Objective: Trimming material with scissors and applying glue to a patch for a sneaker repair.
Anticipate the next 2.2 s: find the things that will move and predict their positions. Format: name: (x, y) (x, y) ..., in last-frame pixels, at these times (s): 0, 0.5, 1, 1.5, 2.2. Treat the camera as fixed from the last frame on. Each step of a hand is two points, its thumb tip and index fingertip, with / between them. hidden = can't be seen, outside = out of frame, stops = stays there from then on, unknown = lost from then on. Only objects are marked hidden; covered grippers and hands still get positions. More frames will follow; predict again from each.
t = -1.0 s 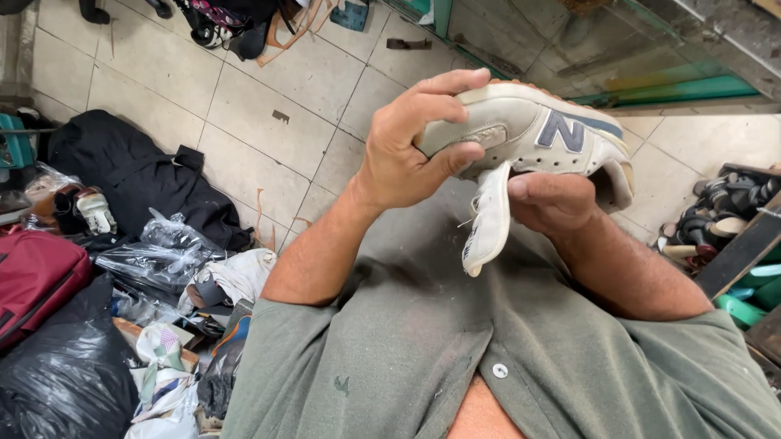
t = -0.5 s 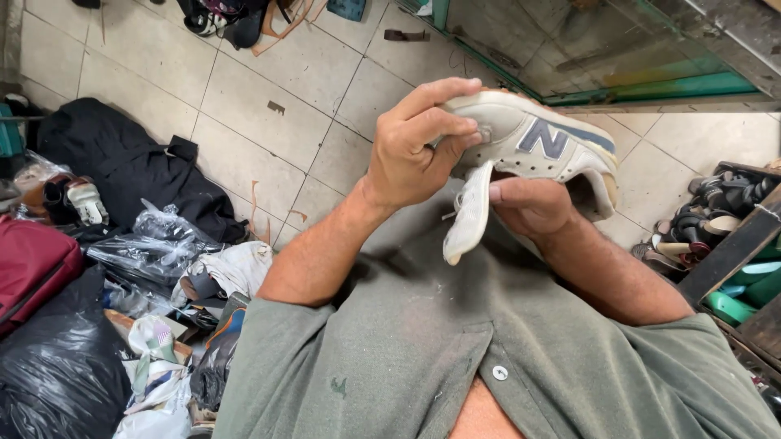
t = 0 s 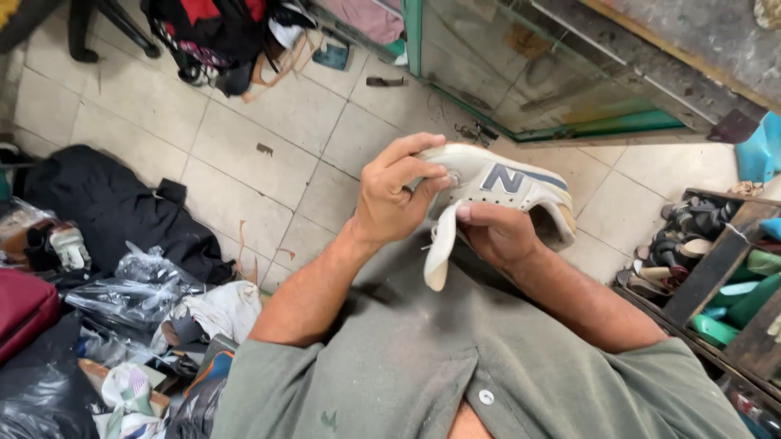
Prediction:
beige New Balance sneaker: (491, 187) (493, 187) (489, 148) (439, 145) (186, 131)
left hand: (449, 169)/(443, 162) (459, 230)/(467, 146) (394, 108)/(428, 50) (355, 119)/(384, 57) (162, 233)/(174, 208)
right hand: (467, 211)/(446, 180) (518, 233)/(537, 181) (529, 277)/(603, 220) (568, 249)/(606, 119) (252, 158)/(228, 122)

